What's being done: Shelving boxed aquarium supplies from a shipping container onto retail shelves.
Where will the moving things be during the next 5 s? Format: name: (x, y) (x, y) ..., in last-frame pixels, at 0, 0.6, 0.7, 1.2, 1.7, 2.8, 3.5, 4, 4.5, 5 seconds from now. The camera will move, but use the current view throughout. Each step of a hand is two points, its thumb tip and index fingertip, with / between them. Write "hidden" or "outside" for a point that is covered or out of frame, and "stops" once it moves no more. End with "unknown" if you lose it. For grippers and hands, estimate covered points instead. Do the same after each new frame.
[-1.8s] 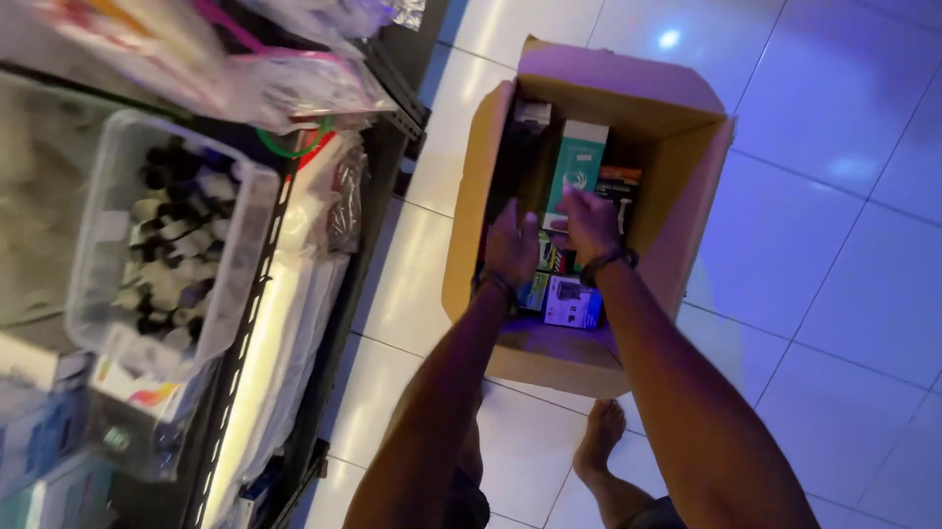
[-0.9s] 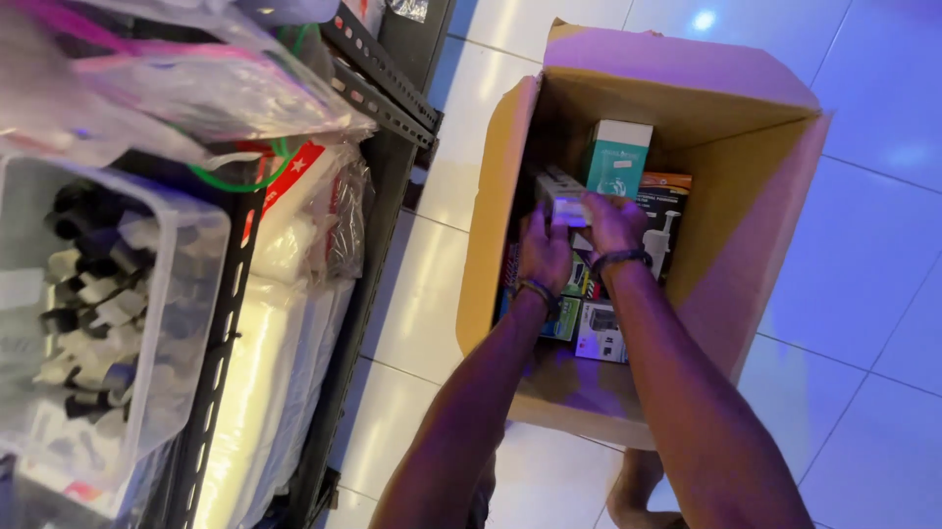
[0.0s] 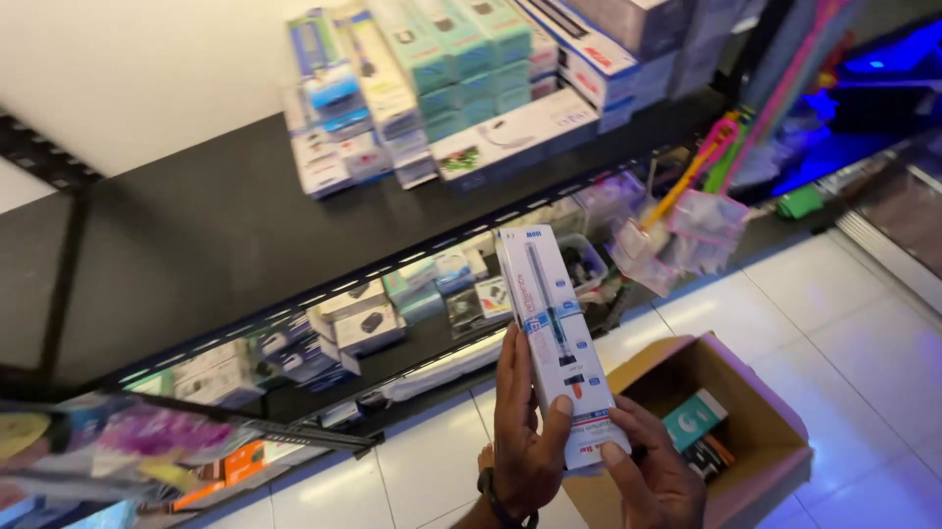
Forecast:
slim white aquarium heater box: (559, 345) (296, 178) (298, 167) (291, 125) (295, 105) hidden hidden hidden hidden hidden
teal and white Angel Fish filter box: (689, 422) (689, 422) (689, 422) (689, 422) (689, 422) (689, 422) (689, 422) (693, 426) (698, 418) (718, 416)
left hand: (562, 396)/(521, 333) (316, 202)/(291, 174) (318, 186)/(294, 161) (321, 161)/(297, 145) (303, 132)/(296, 130) (541, 475)/(536, 486) (643, 447)/(638, 447) (670, 433)/(655, 436) (682, 431)/(668, 428) (698, 431)/(682, 411)
right hand: (608, 449)/(612, 414) (337, 230)/(332, 211) (327, 211)/(326, 191) (328, 202)/(322, 156) (315, 170)/(312, 131) (598, 442)/(595, 433) (669, 472)/(667, 477) (690, 446)/(689, 452) (692, 436)/(692, 440) (709, 453)/(719, 454)

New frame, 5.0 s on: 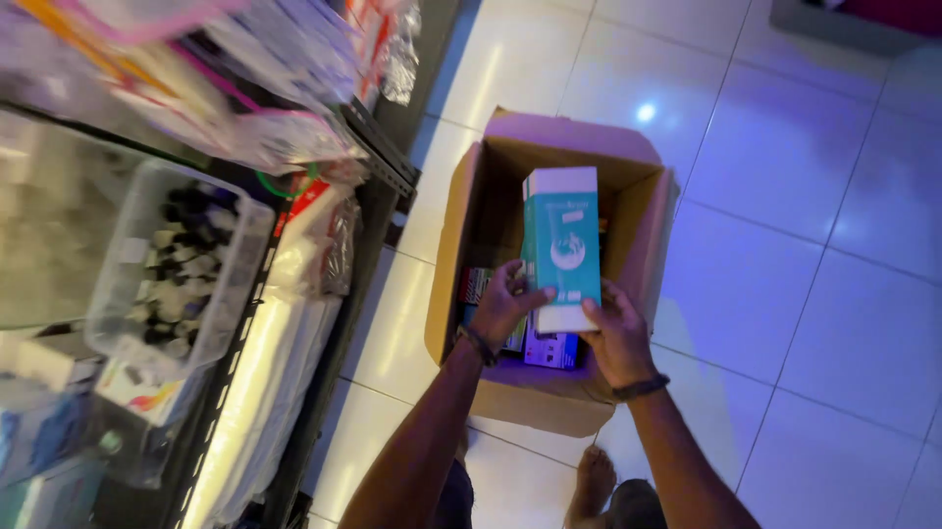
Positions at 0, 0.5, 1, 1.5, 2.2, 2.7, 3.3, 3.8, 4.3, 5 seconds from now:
right hand: (583, 299)/(593, 281) outside unknown

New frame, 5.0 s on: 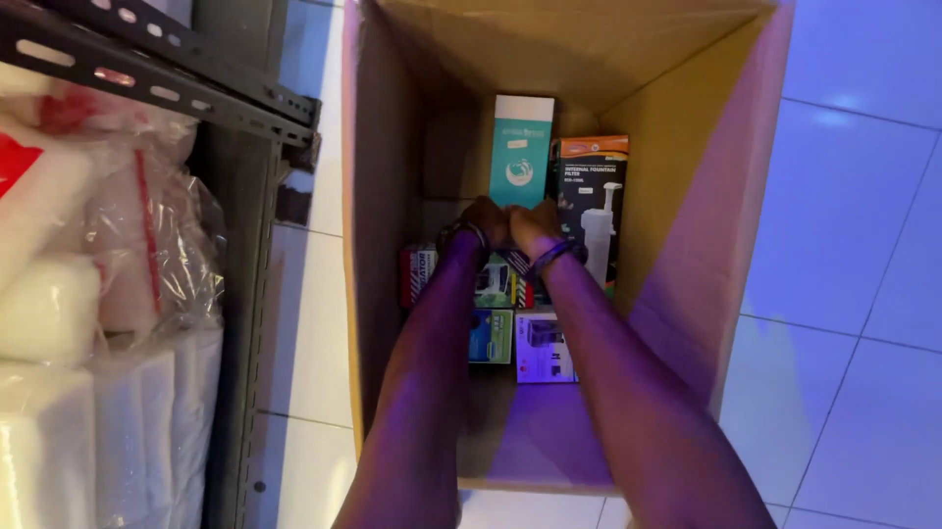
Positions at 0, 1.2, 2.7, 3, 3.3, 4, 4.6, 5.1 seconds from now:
teal and white Angel Fish filter box: (520, 156) outside hidden hidden hidden hidden hidden hidden
left hand: (513, 218)/(494, 219) outside unknown
right hand: (508, 209)/(535, 207) outside unknown

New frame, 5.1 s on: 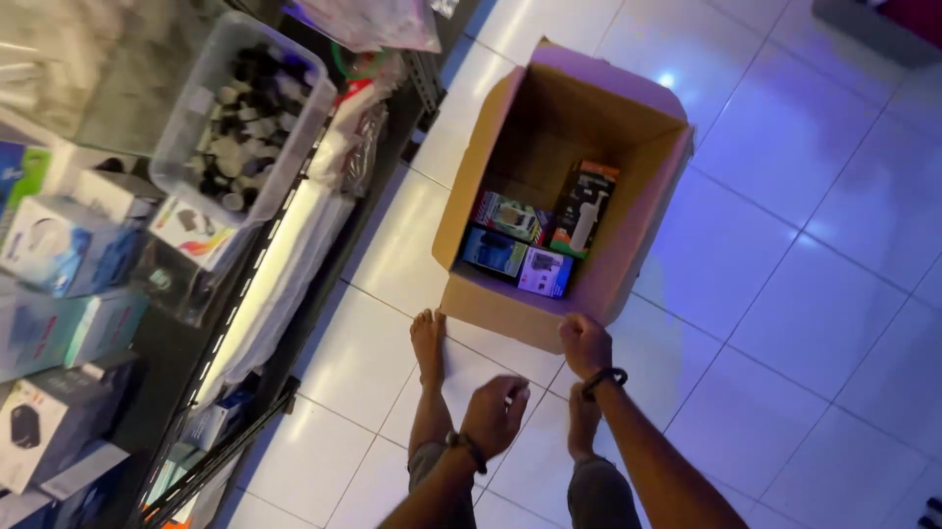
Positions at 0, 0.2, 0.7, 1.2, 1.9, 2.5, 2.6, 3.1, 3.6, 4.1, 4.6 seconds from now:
black and orange fountain filter box: (584, 210) (584, 210) (592, 206) (595, 197) (599, 224) outside outside hidden hidden hidden hidden
left hand: (527, 397)/(527, 390) (537, 309)/(539, 302) (593, 224)/(585, 226) (584, 223)/(574, 229) (579, 249)/(546, 233) outside outside unknown
right hand: (563, 328)/(563, 330) (565, 281)/(575, 276) (568, 259)/(582, 260) (585, 232)/(587, 244) (608, 279)/(618, 281) outside/(356, 446) outside unknown

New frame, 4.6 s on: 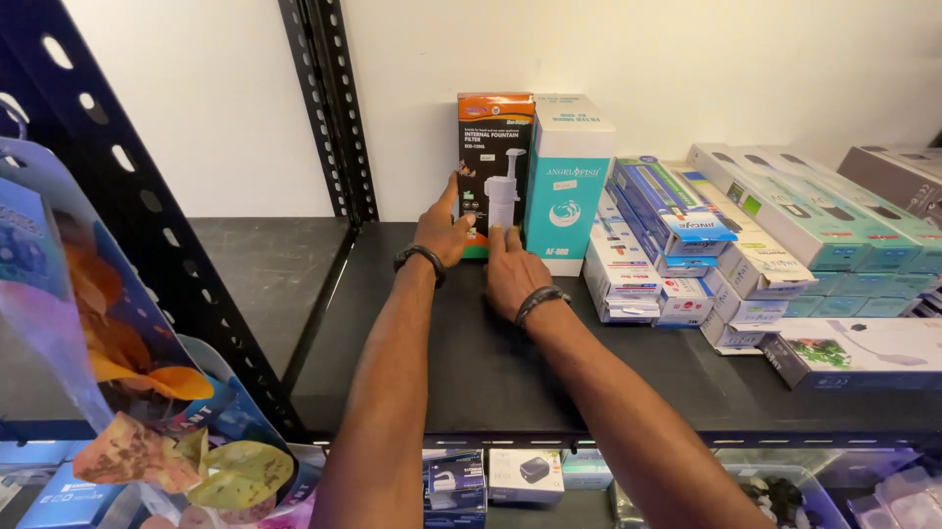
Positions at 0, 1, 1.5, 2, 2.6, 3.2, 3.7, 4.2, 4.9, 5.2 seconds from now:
black and orange fountain filter box: (493, 176) (486, 158) (494, 167) hidden hidden hidden hidden hidden hidden hidden
left hand: (471, 214)/(452, 174) (466, 229)/(456, 219) (473, 229)/(453, 220) outside outside outside outside outside outside outside
right hand: (492, 267)/(497, 224) (479, 262)/(502, 235) (486, 304)/(498, 278) outside outside outside outside outside outside outside

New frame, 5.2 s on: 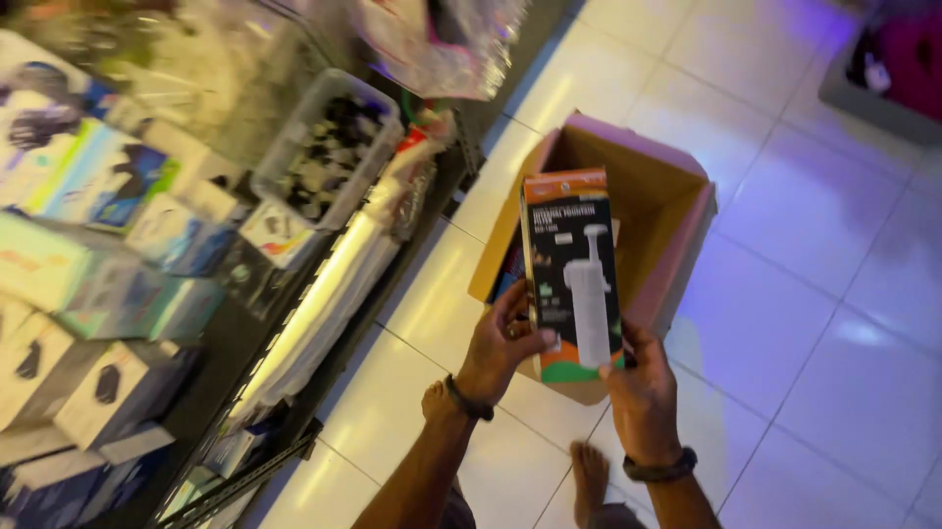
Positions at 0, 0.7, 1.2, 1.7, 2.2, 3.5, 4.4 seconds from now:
black and orange fountain filter box: (573, 276) outside outside outside outside outside hidden
left hand: (555, 337)/(536, 280) outside outside outside outside outside (527, 354)/(530, 350)
right hand: (604, 366)/(617, 323) outside outside outside outside outside (592, 321)/(597, 320)

